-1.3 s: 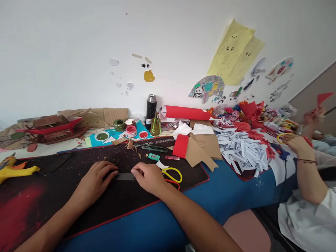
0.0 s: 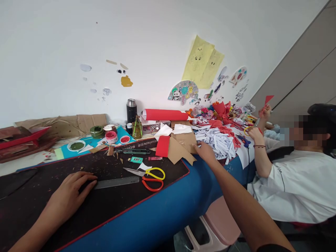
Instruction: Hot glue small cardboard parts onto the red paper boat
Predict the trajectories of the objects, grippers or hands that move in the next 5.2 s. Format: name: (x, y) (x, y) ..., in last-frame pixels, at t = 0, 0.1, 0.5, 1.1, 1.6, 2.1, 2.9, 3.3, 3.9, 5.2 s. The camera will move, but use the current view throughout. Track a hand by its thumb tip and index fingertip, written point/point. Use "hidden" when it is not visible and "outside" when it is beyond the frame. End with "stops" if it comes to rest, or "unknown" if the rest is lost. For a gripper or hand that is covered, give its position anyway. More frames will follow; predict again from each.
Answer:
large creased cardboard sheet: (186, 141) (186, 141) (186, 141) (186, 141) (185, 143) (191, 141) (199, 131) (210, 121) (97, 157) (82, 182)
left hand: (95, 181)/(97, 180) (95, 181)/(96, 180) (96, 181)/(96, 180) (96, 181)/(97, 180) (95, 181)/(96, 180) (95, 182)/(96, 180) (95, 182)/(95, 180) (95, 181)/(95, 179) (103, 174)/(112, 151) (31, 184)/(76, 182)
right hand: (194, 144)/(198, 146) (194, 144)/(197, 145) (194, 144)/(197, 145) (192, 149)/(196, 152) (189, 150)/(196, 156) (201, 139)/(205, 146) (206, 141)/(209, 145) (217, 137)/(221, 144) (134, 173)/(141, 179) (121, 177)/(124, 174)

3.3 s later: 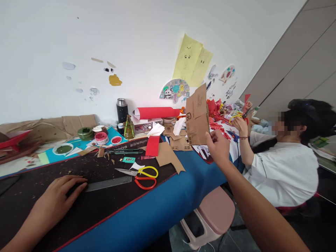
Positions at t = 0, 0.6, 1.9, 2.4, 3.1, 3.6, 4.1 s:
large creased cardboard sheet: (197, 118) (92, 156) (79, 183) (71, 182) (48, 186) (44, 172) (37, 184)
left hand: (84, 184)/(85, 182) (90, 175)/(100, 153) (9, 192)/(62, 187) (37, 191)/(51, 186) outside outside outside
right hand: (206, 133)/(209, 139) (124, 173)/(131, 178) (111, 178)/(115, 175) (108, 175)/(110, 162) (115, 175)/(107, 181) (122, 181)/(124, 176) (124, 188)/(128, 192)

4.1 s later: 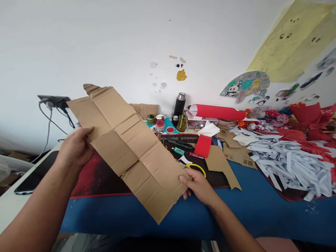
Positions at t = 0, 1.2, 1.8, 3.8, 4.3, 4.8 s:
large creased cardboard sheet: (129, 145) (120, 131) (107, 124) (102, 175) (111, 169) (116, 176)
left hand: (97, 129)/(96, 123) (117, 136)/(114, 133) (109, 132)/(101, 129) (120, 196)/(117, 191) (129, 181)/(128, 186) (129, 239)/(141, 225)
right hand: (178, 175)/(178, 179) (186, 168)/(185, 174) (181, 166)/(181, 170) (182, 163)/(188, 172) (185, 161)/(192, 170) (186, 161)/(192, 170)

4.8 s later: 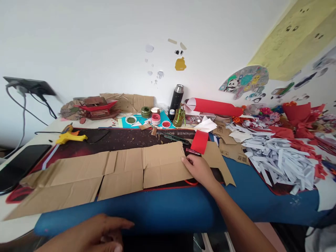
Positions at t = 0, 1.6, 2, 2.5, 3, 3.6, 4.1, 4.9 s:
large creased cardboard sheet: (105, 174) hidden (116, 143) (111, 164) (114, 161) stops
clear plastic ruler: hidden (149, 159) (146, 173) (158, 179) (165, 183) (172, 166) (172, 166) (168, 165)
right hand: (182, 157)/(188, 166) (161, 165)/(163, 160) (159, 177)/(163, 174) (171, 192)/(176, 192) (173, 185)/(178, 190) (188, 158)/(187, 163) (189, 157)/(186, 161) (187, 160)/(184, 161)

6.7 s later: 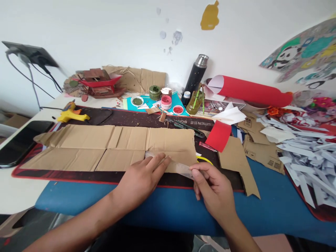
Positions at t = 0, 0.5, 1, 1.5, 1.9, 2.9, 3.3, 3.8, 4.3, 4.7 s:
clear plastic ruler: (173, 166) (170, 180) (149, 173) (150, 180) (150, 182) (150, 189) stops
left hand: (159, 168)/(169, 158) (154, 173)/(169, 162) (142, 167)/(153, 160) (143, 175)/(157, 168) (145, 175)/(157, 168) (146, 182)/(157, 173) stops
right hand: (193, 168)/(188, 172) (203, 158)/(193, 160) (177, 143)/(175, 147) (176, 145)/(174, 148) (176, 146)/(174, 148) (176, 147)/(174, 150) (176, 147)/(174, 150) (176, 147)/(174, 151) (176, 147)/(174, 150) (179, 145)/(176, 148)

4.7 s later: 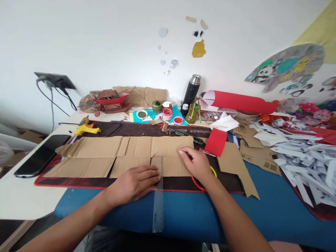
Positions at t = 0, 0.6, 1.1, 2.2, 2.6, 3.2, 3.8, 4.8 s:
left hand: (156, 187)/(163, 179) (156, 188)/(162, 181) (156, 189)/(162, 182) (156, 189)/(163, 182) (155, 188)/(163, 182) (155, 188)/(163, 182) (155, 187)/(163, 182) (148, 185)/(160, 179)
right hand: (181, 152)/(179, 155) (198, 144)/(196, 148) (189, 143)/(191, 147) (190, 144)/(191, 148) (190, 144)/(191, 147) (190, 144)/(191, 147) (190, 144)/(191, 147) (190, 144)/(193, 149)

